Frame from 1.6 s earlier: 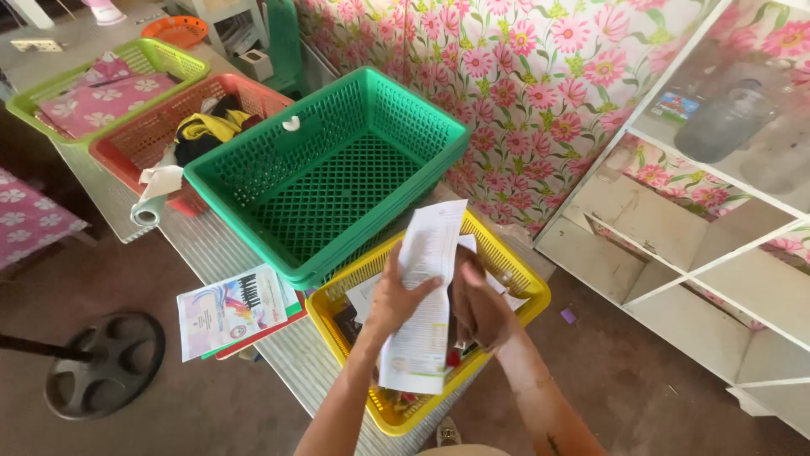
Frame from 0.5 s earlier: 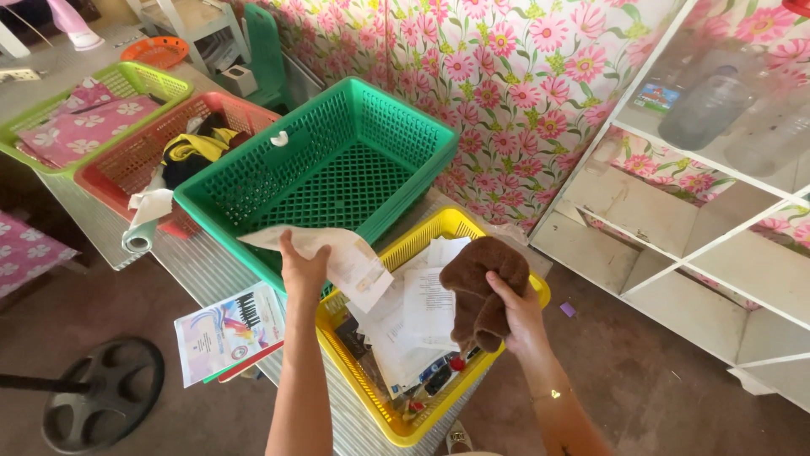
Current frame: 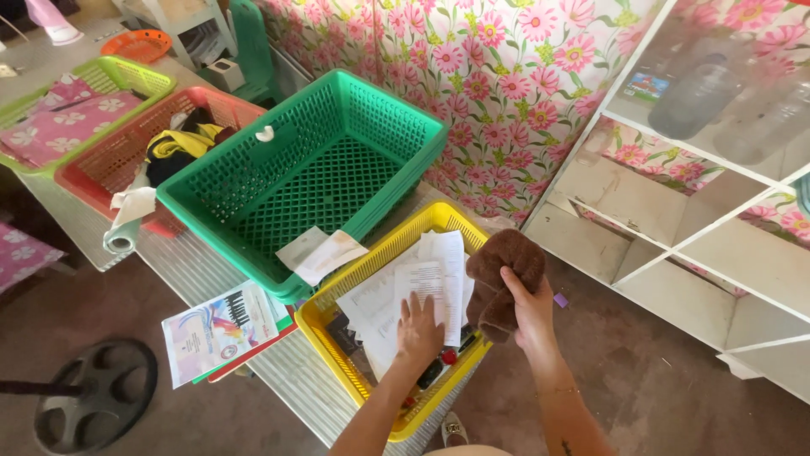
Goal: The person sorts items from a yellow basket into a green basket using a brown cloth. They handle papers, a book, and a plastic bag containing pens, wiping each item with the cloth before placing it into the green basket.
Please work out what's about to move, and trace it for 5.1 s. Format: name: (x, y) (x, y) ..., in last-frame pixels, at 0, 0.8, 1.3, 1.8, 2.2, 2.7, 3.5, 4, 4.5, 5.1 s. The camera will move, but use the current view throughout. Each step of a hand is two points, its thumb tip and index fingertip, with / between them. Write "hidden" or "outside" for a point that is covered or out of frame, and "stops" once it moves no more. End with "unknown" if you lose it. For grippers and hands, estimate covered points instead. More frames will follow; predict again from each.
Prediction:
brown cloth: (502, 281) (509, 286) (508, 284) (520, 279) (507, 284) (445, 294) (488, 286) (442, 272) (443, 271) (445, 283)
half-folded sheet with print and handwriting: (420, 286) (420, 286) (411, 273) (411, 297) (407, 295) (442, 280) (471, 291) (442, 297) (428, 266) (435, 247)
long folded white paper: (444, 270) (444, 270) (428, 241) (436, 273) (441, 279) hidden hidden hidden hidden hidden
stack of large white sheets: (373, 310) (373, 310) (406, 309) (399, 337) (372, 317) stops
left hand: (442, 328)/(429, 297) (429, 344)/(425, 305) (388, 271)/(385, 267) (402, 278)/(400, 277) (409, 320)/(401, 315) (430, 271)/(432, 264) (426, 269)/(428, 258) (417, 265)/(450, 259) (413, 256)/(431, 257) (407, 259)/(431, 258)
right hand: (498, 268)/(515, 262) (501, 276)/(518, 265) (502, 277)/(520, 266) (510, 269)/(531, 259) (495, 274)/(508, 269) (445, 294)/(427, 285) (497, 256)/(476, 265) (423, 279)/(433, 271) (427, 294)/(424, 304) (458, 296)/(438, 292)

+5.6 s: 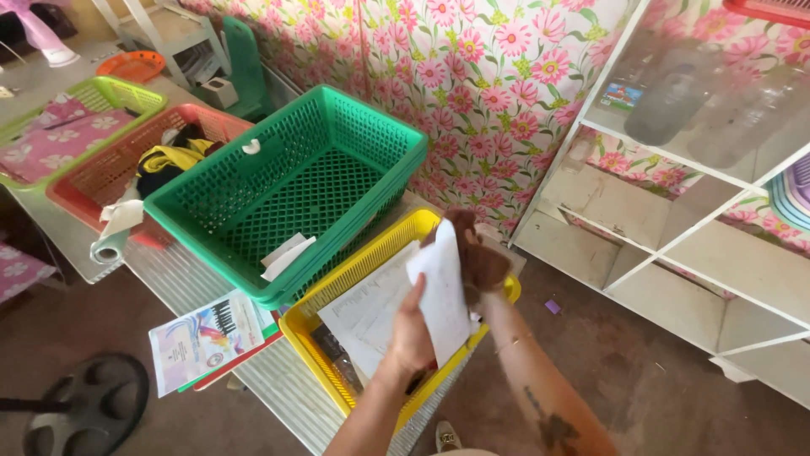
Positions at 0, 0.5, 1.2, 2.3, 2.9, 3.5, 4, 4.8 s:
brown cloth: (478, 262) (467, 299) (528, 260) (481, 325) (410, 295) (426, 298) (443, 305) (458, 308)
half-folded sheet with print and handwriting: (442, 291) (427, 254) (444, 271) (434, 252) (397, 263) (265, 184) (288, 223) (288, 223)
left hand: (412, 273)/(452, 277) (421, 287)/(422, 263) (398, 282)/(398, 271) (386, 272)/(391, 256) (374, 267)/(393, 246) (319, 222)/(277, 198) (347, 230)/(309, 213) (409, 305)/(408, 295)
right hand: (458, 251)/(467, 240) (463, 271)/(457, 266) (502, 269)/(503, 234) (469, 285)/(480, 264) (388, 336)/(387, 309) (431, 259)/(442, 256) (457, 263)/(464, 267) (466, 267)/(465, 275)

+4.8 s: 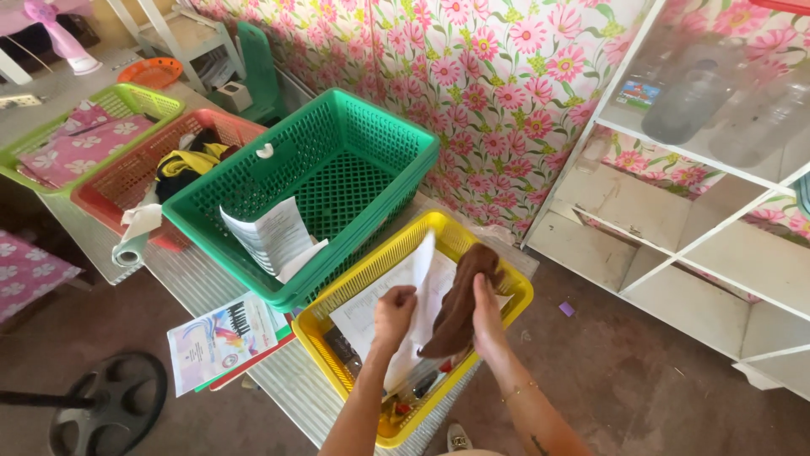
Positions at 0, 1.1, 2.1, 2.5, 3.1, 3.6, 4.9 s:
brown cloth: (461, 301) (453, 297) (437, 263) (449, 291) (490, 271) (493, 276) (496, 269)
long folded white paper: (424, 285) (421, 280) (415, 334) (290, 206) (308, 202) stops
stack of large white sheets: (366, 319) (366, 319) (366, 319) (366, 319) (366, 319) (366, 319) (409, 301)
left hand: (415, 299)/(414, 289) (421, 288)/(400, 272) (412, 281)/(427, 274) (292, 228)/(302, 224) (433, 310)/(429, 303) (445, 334)/(433, 318) (415, 289)/(406, 288)
right hand: (469, 260)/(469, 269) (429, 311)/(440, 278) (404, 257)/(410, 248) (449, 254)/(450, 258) (501, 246)/(500, 245) (510, 257)/(500, 250) (507, 236)/(514, 236)

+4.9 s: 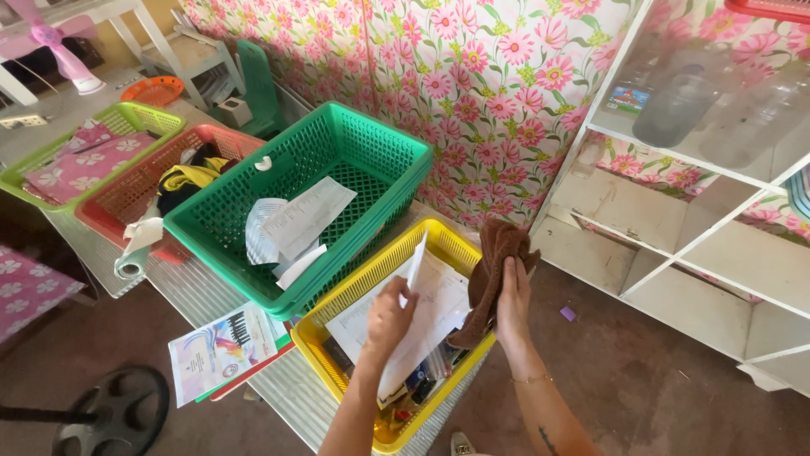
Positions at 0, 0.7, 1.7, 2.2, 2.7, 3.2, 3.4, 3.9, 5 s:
brown cloth: (494, 279) (496, 278) (503, 277) (501, 277) (511, 275) (465, 319) (478, 325) (454, 264) (449, 278)
stack of large white sheets: (405, 314) (396, 302) (398, 306) (394, 302) (409, 263) (436, 288) (463, 288) (420, 221) (328, 230)
bunch of small white papers: hidden hidden hidden hidden (346, 336) (346, 336) (346, 336) (346, 336) (379, 305)
left hand: (415, 300)/(406, 299) (404, 333)/(402, 302) (411, 349)/(407, 318) (381, 305)/(382, 305) (364, 288)/(371, 274) (456, 342)/(445, 309) (453, 334)/(436, 307) (386, 282)/(397, 290) (369, 293)/(360, 293)
right hand: (504, 245)/(512, 246) (511, 256)/(507, 249) (517, 254)/(518, 250) (512, 254)/(519, 250) (526, 245)/(535, 247) (454, 290)/(455, 281) (479, 291)/(491, 275) (441, 219)/(469, 214) (453, 258)/(474, 255)

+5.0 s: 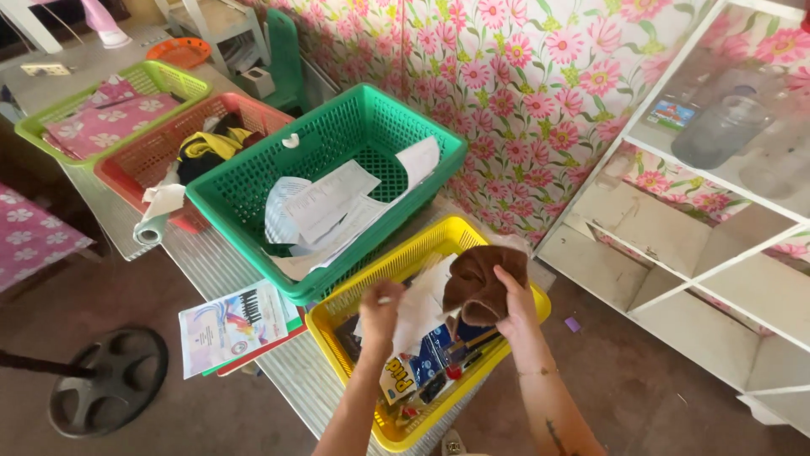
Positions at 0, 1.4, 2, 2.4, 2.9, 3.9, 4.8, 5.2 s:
brown cloth: (482, 282) (483, 319) (473, 282) (452, 266) (508, 281) (503, 308) (522, 303) (531, 307)
bunch of small white papers: (418, 304) (450, 271) (439, 271) (332, 160) (315, 229) stops
blue Pride plastic packet: (415, 362) (415, 362) (415, 362) (415, 362) (425, 350) (430, 338) (463, 309) (471, 303)
left hand: (399, 288)/(388, 286) (426, 276)/(424, 284) (418, 259)/(419, 257) (334, 185)/(335, 171) (405, 328)/(407, 325) (412, 340)/(414, 335) (446, 330)/(432, 331) (452, 326)/(435, 320)
right hand: (491, 263)/(510, 262) (489, 286)/(493, 292) (490, 264)/(481, 260) (438, 260)/(462, 234) (500, 266)/(531, 254) (494, 303)/(503, 283) (509, 292)/(522, 285) (521, 295)/(533, 288)

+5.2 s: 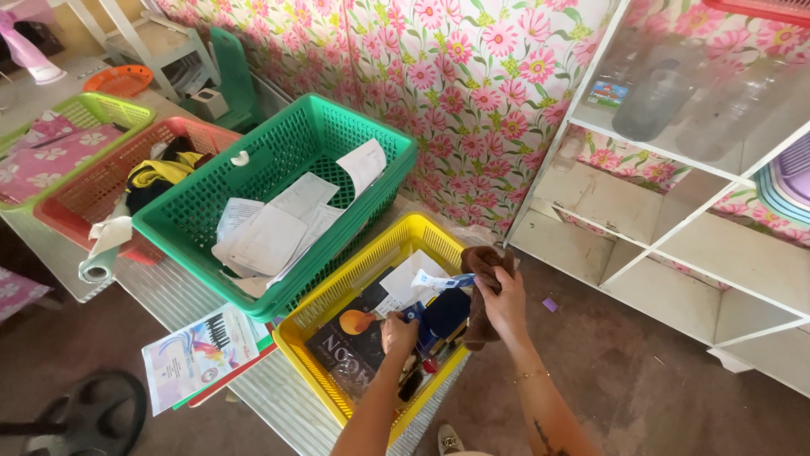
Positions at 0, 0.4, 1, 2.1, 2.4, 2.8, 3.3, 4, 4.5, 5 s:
brown cloth: (485, 291) (488, 289) (456, 291) (437, 294) (423, 298) (434, 287) (467, 283) (495, 276) (519, 291) (497, 288)
blue Pride plastic packet: (430, 295) (434, 295) (408, 286) (413, 317) (398, 299) (301, 236) (287, 237) (275, 263) stops
dark navy wallet: (447, 313) (447, 313) (447, 313) (447, 313) (447, 313) (447, 313) (447, 313) (447, 313) (451, 307) (425, 274)
left hand: (417, 321)/(401, 317) (413, 324)/(405, 320) (396, 282)/(396, 274) (404, 295)/(404, 298) (394, 304)/(389, 287) (296, 256)/(287, 246) (277, 246)/(276, 240) (367, 272)/(365, 252) (455, 345)/(443, 317) (410, 282)/(412, 278)
right hand: (474, 280)/(485, 272) (478, 280)/(489, 271) (442, 286)/(450, 268) (420, 286)/(432, 272) (409, 276)/(423, 268) (422, 269)/(437, 264) (456, 267)/(474, 265) (492, 255)/(510, 257) (518, 269)/(531, 275) (482, 276)/(504, 262)

